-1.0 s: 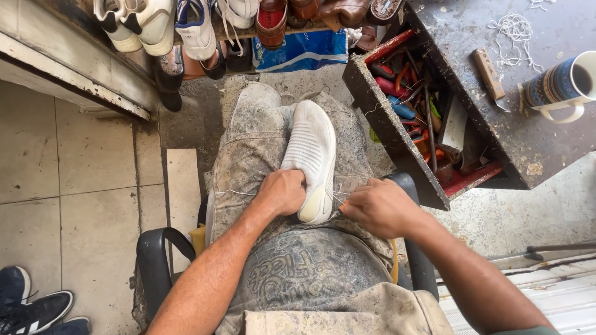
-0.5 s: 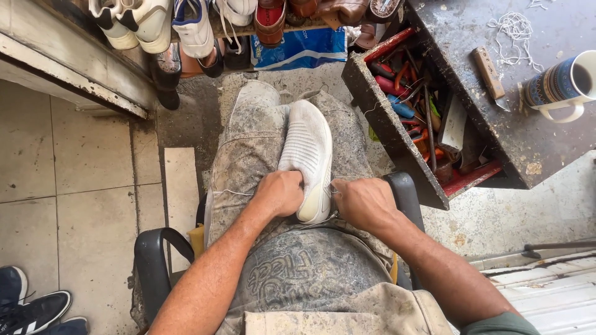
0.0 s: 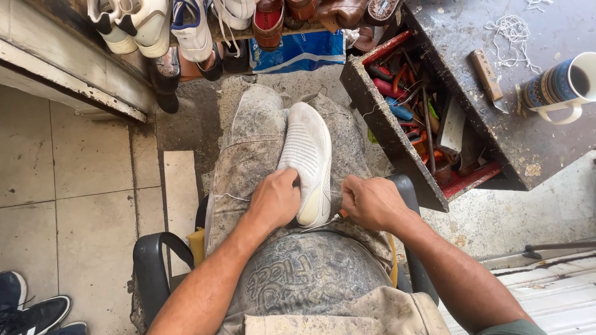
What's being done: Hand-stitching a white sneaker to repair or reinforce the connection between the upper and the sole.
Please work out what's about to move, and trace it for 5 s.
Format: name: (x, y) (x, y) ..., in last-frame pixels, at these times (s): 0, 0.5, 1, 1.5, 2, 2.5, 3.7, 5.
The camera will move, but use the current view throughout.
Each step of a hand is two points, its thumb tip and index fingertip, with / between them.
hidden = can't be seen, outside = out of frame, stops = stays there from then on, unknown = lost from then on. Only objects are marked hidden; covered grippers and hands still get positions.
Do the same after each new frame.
orange-handled stitching awl: (344, 213) (344, 214) (344, 213) (345, 212) (344, 213) (348, 211) (336, 222) (381, 193)
white stitching thread: (234, 196) (248, 199) (245, 199) (245, 199) (238, 196) (235, 196) (234, 220) (233, 211)
left hand: (295, 191)/(296, 188) (330, 188)/(340, 174) (327, 172)/(329, 159) (332, 173)/(329, 155) (299, 162)/(307, 155) (296, 202)/(287, 201) (164, 210)/(163, 232) (163, 192)/(163, 215)
right hand: (345, 196)/(352, 198) (341, 193)/(347, 191) (345, 201)/(338, 188) (346, 186)/(344, 180) (342, 191)/(346, 193) (349, 195)/(354, 197) (336, 202)/(340, 203) (337, 211)/(337, 214)

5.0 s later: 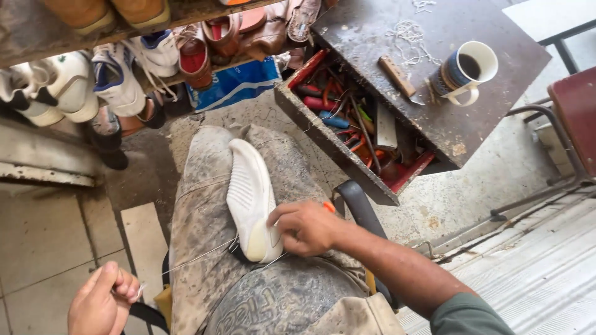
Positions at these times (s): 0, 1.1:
orange-handled stitching awl: (327, 207) (311, 223)
white stitching thread: (194, 260) (184, 252)
left hand: (110, 262)/(115, 287) (262, 244)/(241, 209)
right hand: (288, 237)/(289, 239) (405, 92)/(407, 75)

